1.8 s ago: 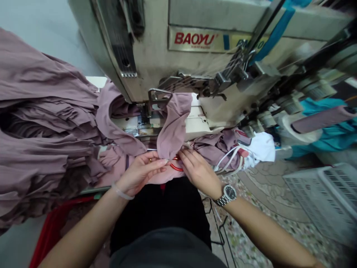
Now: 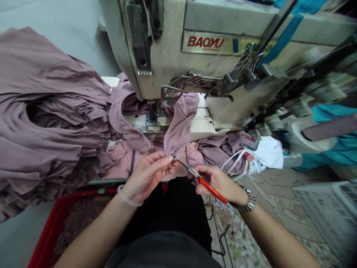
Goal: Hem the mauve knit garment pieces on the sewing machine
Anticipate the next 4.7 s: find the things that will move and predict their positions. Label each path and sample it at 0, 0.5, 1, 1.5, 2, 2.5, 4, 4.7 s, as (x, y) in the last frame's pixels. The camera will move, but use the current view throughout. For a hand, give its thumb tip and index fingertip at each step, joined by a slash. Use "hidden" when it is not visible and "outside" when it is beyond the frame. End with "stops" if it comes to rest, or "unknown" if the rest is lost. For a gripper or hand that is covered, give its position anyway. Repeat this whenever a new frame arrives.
red-handled scissors: (202, 181) (201, 183) (186, 181) (202, 159) (184, 156) (189, 153) (186, 160) hidden
mauve knit garment piece: (180, 125) (179, 127) (177, 131) (175, 126) (158, 129) (159, 129) (153, 129) (154, 131)
left hand: (172, 159)/(168, 161) (166, 168)/(164, 171) (162, 171)/(162, 173) unknown
right hand: (191, 193)/(196, 183) (192, 196)/(203, 187) (176, 193)/(188, 183) (204, 160)/(207, 157) (189, 158)/(191, 154) (196, 155)/(198, 152) (166, 138)/(160, 123) (159, 132)/(154, 120)

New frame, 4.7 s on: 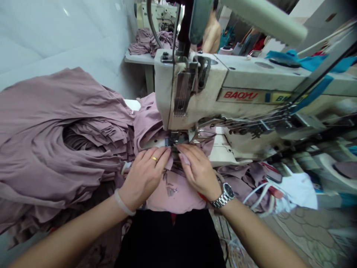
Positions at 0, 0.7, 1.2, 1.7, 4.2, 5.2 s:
mauve knit garment piece: (170, 155) (171, 153) (171, 153) (170, 149) (147, 102) hidden
mauve knit garment piece: hidden hidden hidden hidden (144, 125) (168, 156)
left hand: (163, 163)/(170, 150) (164, 163)/(172, 149) (164, 162)/(172, 149) (165, 161)/(171, 152) (109, 122)/(93, 122) (160, 163)/(166, 157)
right hand: (180, 160)/(175, 148) (178, 162)/(174, 147) (178, 163)/(173, 150) (175, 160)/(172, 151) (226, 133)/(222, 131) (186, 165)/(180, 156)

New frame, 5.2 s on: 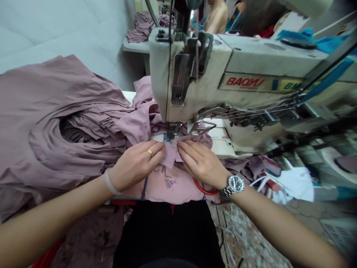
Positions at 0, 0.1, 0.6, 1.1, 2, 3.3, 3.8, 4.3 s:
mauve knit garment piece: (166, 149) (166, 148) (167, 145) (168, 143) (164, 131) (144, 113) (144, 113) hidden
mauve knit garment piece: hidden hidden hidden hidden hidden (109, 107) (145, 98) (126, 107)
left hand: (158, 155)/(165, 150) (157, 155)/(167, 146) (163, 156)/(170, 145) (161, 155)/(170, 143) (163, 149)/(169, 142) (127, 99)/(112, 96) unknown
right hand: (185, 158)/(178, 149) (183, 158)/(177, 147) (174, 159)/(171, 147) (172, 157)/(171, 144) (175, 149)/(169, 141) unknown

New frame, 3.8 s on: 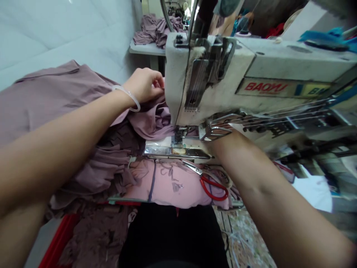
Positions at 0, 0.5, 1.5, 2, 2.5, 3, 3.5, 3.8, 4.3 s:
mauve knit garment piece: (153, 100) (136, 110) (152, 123) (175, 153) (177, 151) (178, 149) (177, 146) (176, 141) (171, 134)
right hand: (207, 132)/(202, 131) (228, 128)/(220, 131) (231, 160)/(225, 157) (193, 164)/(187, 153) (184, 163)/(180, 149) (183, 162)/(180, 147) (181, 156)/(179, 142) (184, 160)/(177, 153) (184, 152)/(177, 143)

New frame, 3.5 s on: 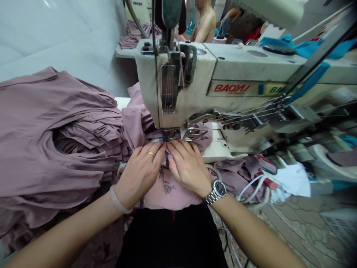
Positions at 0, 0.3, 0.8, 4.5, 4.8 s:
mauve knit garment piece: (165, 148) (164, 144) (158, 137) hidden hidden
mauve knit garment piece: hidden hidden hidden (142, 132) (159, 149)
left hand: (159, 159)/(166, 147) (160, 162)/(166, 155) (164, 157)/(165, 146) unknown
right hand: (169, 159)/(166, 144) (172, 162)/(165, 155) (172, 153)/(165, 145) (196, 167)/(191, 160) (185, 161)/(175, 152)

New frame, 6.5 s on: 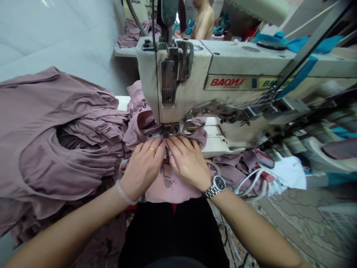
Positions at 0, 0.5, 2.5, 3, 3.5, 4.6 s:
mauve knit garment piece: (164, 142) (160, 135) hidden hidden hidden hidden
mauve knit garment piece: hidden hidden (117, 104) (137, 119) (139, 122) (160, 144)
left hand: (161, 155)/(166, 142) (165, 155)/(166, 145) (89, 84)/(79, 85) (90, 113)/(86, 108) (122, 124)/(122, 120) (158, 159)/(166, 146)

